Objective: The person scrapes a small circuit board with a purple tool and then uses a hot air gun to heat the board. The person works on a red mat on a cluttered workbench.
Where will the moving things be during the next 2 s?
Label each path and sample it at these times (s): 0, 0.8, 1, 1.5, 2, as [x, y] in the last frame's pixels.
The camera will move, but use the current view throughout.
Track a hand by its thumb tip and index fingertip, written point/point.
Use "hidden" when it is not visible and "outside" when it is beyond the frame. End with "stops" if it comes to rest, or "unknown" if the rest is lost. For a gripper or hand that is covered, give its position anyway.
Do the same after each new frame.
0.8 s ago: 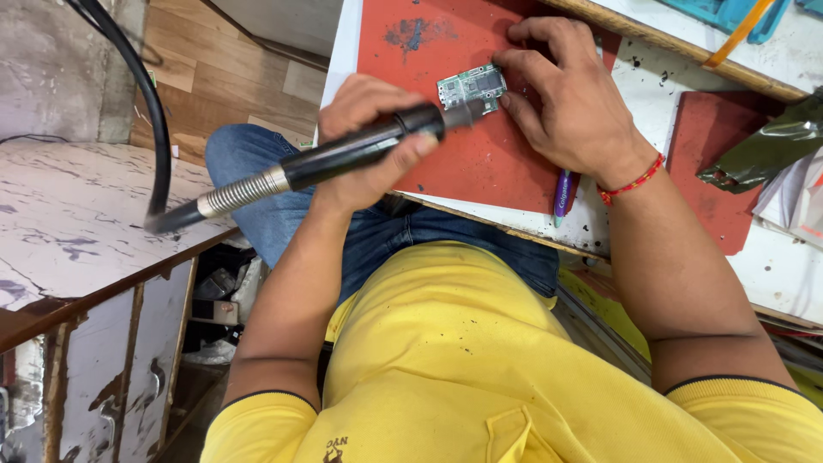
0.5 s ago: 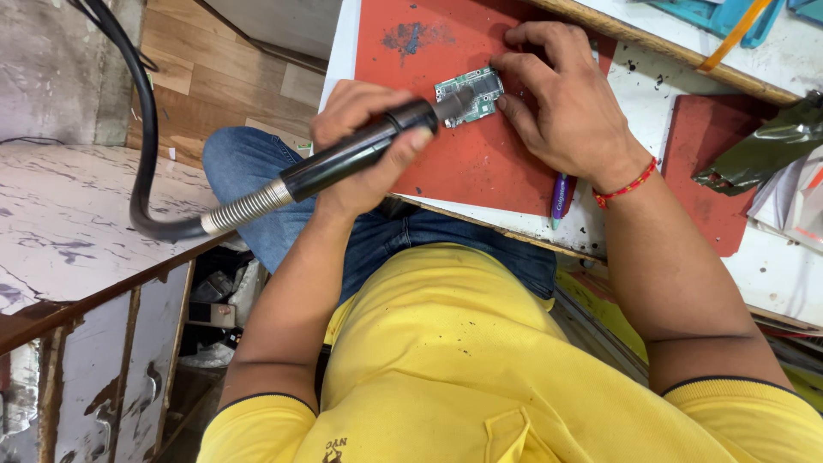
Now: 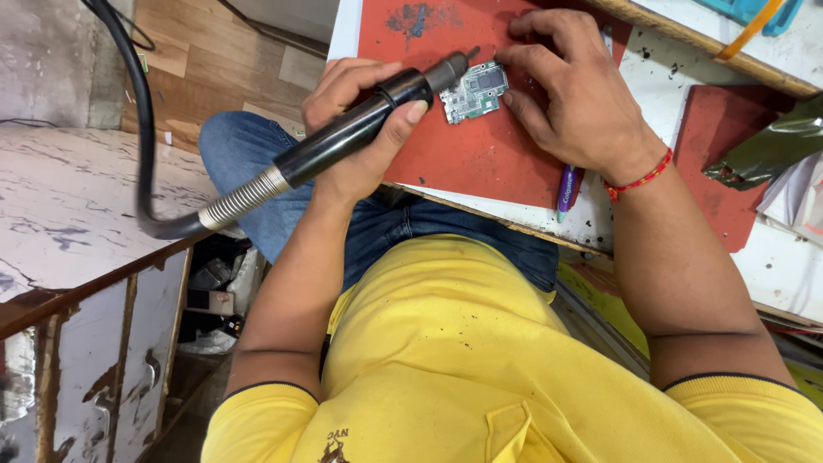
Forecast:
black hot air gun with hose: [350, 131] [359, 154] [358, 148] [356, 146] [348, 136]
small green circuit board: [473, 93] [473, 74] [475, 74] [471, 73] [484, 73]
left hand: [431, 121]/[409, 84] [434, 144]/[416, 101] [435, 135]/[415, 94] [429, 126]/[407, 88] [424, 117]/[399, 81]
right hand: [509, 96]/[508, 60] [517, 88]/[517, 52] [520, 87]/[517, 49] [517, 87]/[515, 51] [510, 104]/[503, 43]

